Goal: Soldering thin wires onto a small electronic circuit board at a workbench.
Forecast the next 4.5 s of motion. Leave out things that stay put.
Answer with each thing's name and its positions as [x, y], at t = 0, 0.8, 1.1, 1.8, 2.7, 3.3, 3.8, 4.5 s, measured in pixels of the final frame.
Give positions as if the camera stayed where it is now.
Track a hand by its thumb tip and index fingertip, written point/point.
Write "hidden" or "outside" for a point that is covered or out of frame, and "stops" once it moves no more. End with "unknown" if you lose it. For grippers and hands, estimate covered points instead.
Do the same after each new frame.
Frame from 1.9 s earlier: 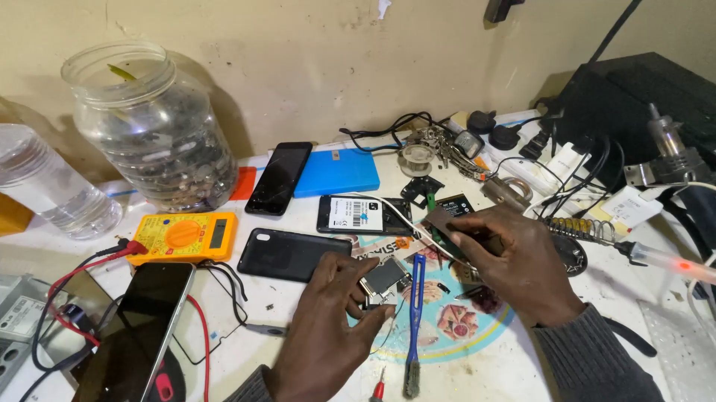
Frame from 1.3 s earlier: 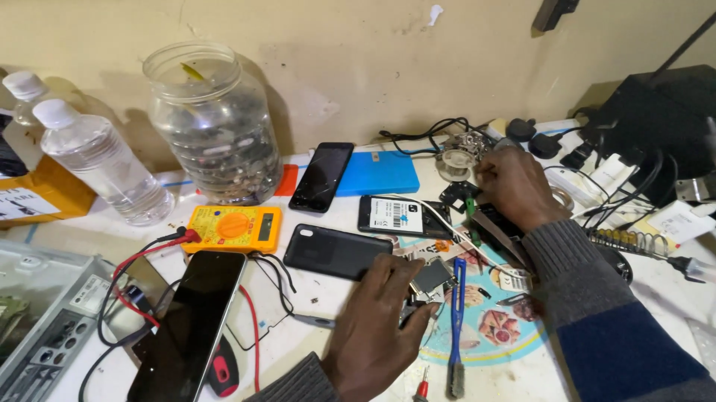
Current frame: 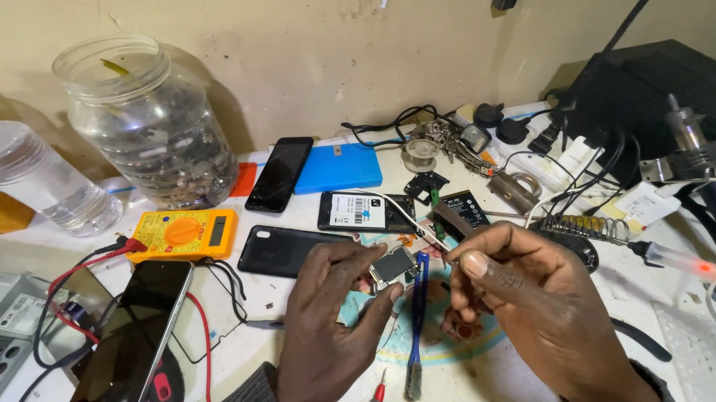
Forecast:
tiny metal connector: [453, 262] [418, 294] [416, 296] [425, 314] [441, 341] [439, 322] [437, 287] [432, 275]
left hand: [396, 288]/[383, 243] [409, 296]/[409, 288] [405, 294]/[402, 290] [412, 307]/[417, 309] [436, 366]/[445, 340] [445, 357]/[433, 328] [239, 305]/[257, 314] [331, 278]/[328, 285]
right hand: [470, 261]/[456, 269] [435, 293]/[419, 293] [432, 301]/[420, 298] [439, 317]/[428, 309] [450, 337]/[436, 333] [454, 321]/[442, 319] [463, 268]/[470, 276] [444, 285]/[445, 272]

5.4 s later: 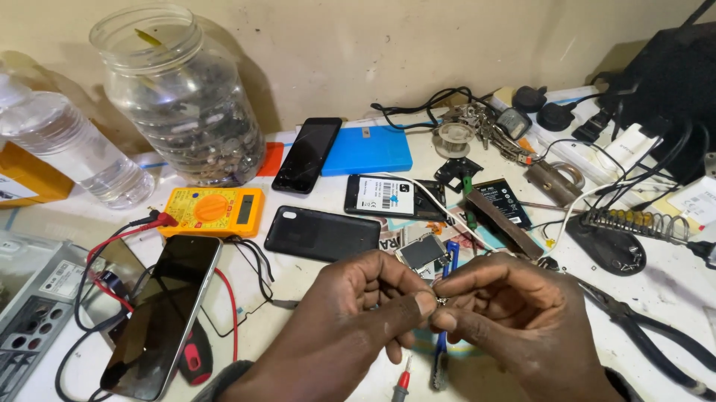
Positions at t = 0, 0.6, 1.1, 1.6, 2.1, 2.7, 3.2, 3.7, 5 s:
black smartphone with cracked screen: [307, 155] [307, 155] [307, 155] [307, 155] [307, 155] [331, 133] [314, 154] hidden [298, 194]
tiny metal connector: [440, 301] [430, 289] [432, 279] [420, 297] hidden hidden hidden hidden hidden
left hand: [430, 299]/[426, 302] [421, 288]/[422, 280] [385, 267]/[393, 264] [418, 302]/[422, 295] [316, 271]/[325, 291] [354, 156]/[323, 110] [326, 184]/[302, 150] [343, 185]/[316, 144] [380, 171]/[349, 124]
right hand: [437, 322]/[441, 292] [450, 302]/[446, 288] [448, 291]/[433, 277] [430, 312]/[423, 289] [476, 271]/[477, 240] [486, 264]/[486, 240] [519, 242]/[516, 222] [524, 236]/[522, 216] [501, 246]/[500, 226]

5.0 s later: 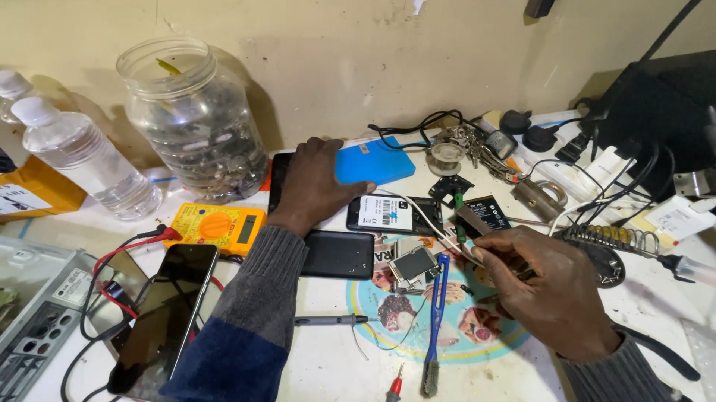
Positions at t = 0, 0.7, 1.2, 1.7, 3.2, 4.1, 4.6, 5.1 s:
blue plastic hinged case: [371, 163] [347, 124] [476, 225] [488, 245] [477, 248] [498, 250] [474, 240] [479, 230]
black strip of small connectors: hidden hidden hidden hidden hidden [519, 306] [494, 287] [497, 275]
left hand: [373, 188]/[345, 144] [348, 129]/[313, 103] [475, 251]/[452, 160] [492, 266]/[472, 203] [471, 275]/[461, 187] [488, 330]/[486, 206] [471, 317]/[464, 189] [464, 304]/[454, 180]
right hand: [480, 257]/[480, 240] [494, 250]/[496, 233] [524, 256]/[511, 195] [508, 249]/[487, 223] [514, 235]/[493, 216] [549, 213]/[557, 178] [511, 270]/[477, 254] [508, 261]/[488, 247]

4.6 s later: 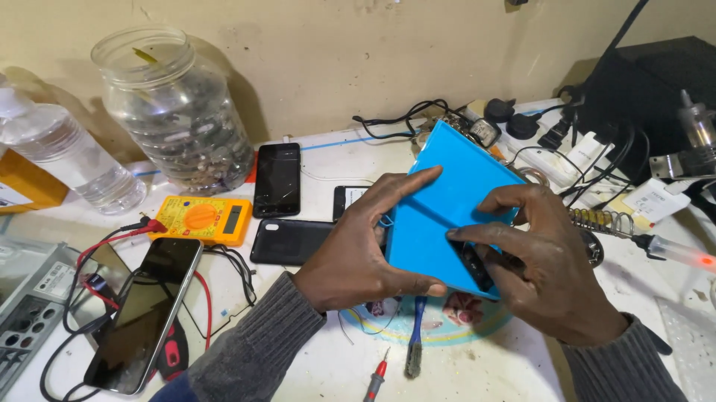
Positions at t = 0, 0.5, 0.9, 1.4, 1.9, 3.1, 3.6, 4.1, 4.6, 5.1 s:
blue plastic hinged case: [447, 212] [453, 202] [447, 197] [418, 182] [340, 147] [341, 166] stops
black strip of small connectors: [473, 264] [476, 252] [482, 225] [502, 230] [503, 239] [447, 241] [435, 241] [439, 228] [387, 195] [351, 173]
left hand: [446, 288]/[441, 166] [439, 275]/[431, 158] [437, 266]/[422, 154] [417, 238]/[401, 160] [356, 166]/[310, 146] [453, 260]/[450, 217] [432, 243]/[441, 232] [434, 243]/[437, 242] [423, 251]/[435, 240] [332, 182]/[344, 163]
right hand: [489, 247]/[457, 232] [487, 238]/[466, 224] [491, 226]/[489, 217] [514, 216]/[520, 202] [510, 217]/[514, 211] [471, 239]/[468, 223] [447, 252]/[441, 248] [446, 258]/[445, 249] [448, 261]/[436, 240] [456, 237]/[444, 220]

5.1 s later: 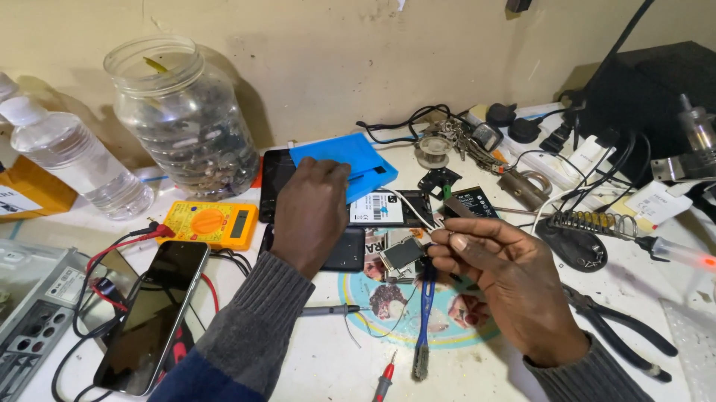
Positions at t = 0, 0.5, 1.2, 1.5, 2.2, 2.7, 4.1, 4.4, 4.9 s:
soldering iron with clear handle and red light: [680, 254] [680, 254] [680, 254] [680, 254] outside [628, 316] [597, 327] [648, 293] [642, 293]
flat brown rectangular bar: [460, 209] [460, 209] [460, 209] [460, 209] [487, 239] [479, 231] stops
left hand: [335, 187]/[347, 168] [457, 247]/[463, 246] [449, 280]/[452, 282] [457, 314]/[464, 316] [449, 260]/[488, 261] [443, 255]/[468, 257] [437, 258]/[459, 262] [439, 254]/[485, 251] [437, 233]/[447, 223]
right hand: [458, 240]/[446, 224] [461, 252]/[460, 238] [582, 245]/[578, 235] outside/[705, 304] [695, 283]/[698, 303] [574, 295]/[580, 295] [554, 311]/[553, 310] [652, 279]/[644, 282] [630, 273]/[623, 271]

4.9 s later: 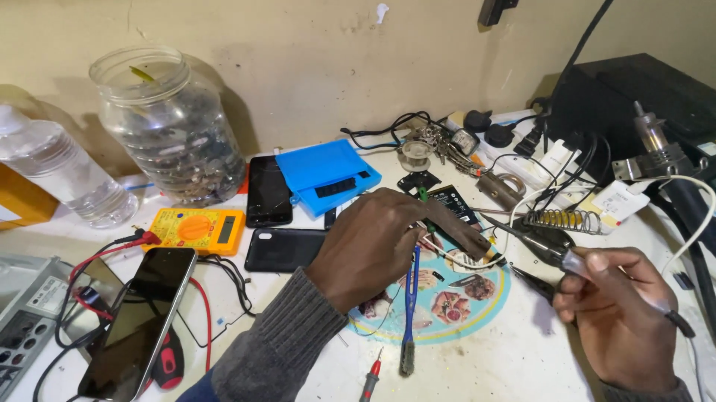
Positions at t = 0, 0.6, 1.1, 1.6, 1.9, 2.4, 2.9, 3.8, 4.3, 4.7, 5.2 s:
soldering iron with clear handle and red light: [599, 276] [574, 297] [481, 314] [467, 314] [512, 247] [478, 230] [485, 232] [478, 245] [478, 256] [479, 247] [545, 234]
thin solder wire: hidden hidden [379, 285] [387, 272] [415, 277] [412, 283] [420, 278] [420, 274] [417, 275] [411, 264] [372, 239]
left hand: [417, 228]/[426, 220] [388, 306]/[383, 299] [367, 277]/[375, 288] [387, 271]/[381, 278] [401, 277]/[391, 287] [407, 284]/[399, 289] [406, 276]/[401, 283] [407, 277]/[401, 280] [405, 277]/[403, 283] [397, 269]/[391, 276] [367, 250]/[356, 259]
right hand: [591, 260]/[585, 259] [544, 289]/[516, 266] [451, 315]/[439, 297] [449, 329]/[433, 301] [449, 266]/[470, 223] [429, 252]/[446, 211] [435, 256]/[447, 213] [427, 268]/[441, 226] [421, 274]/[439, 233] [443, 267]/[444, 220] [557, 220]/[519, 219]

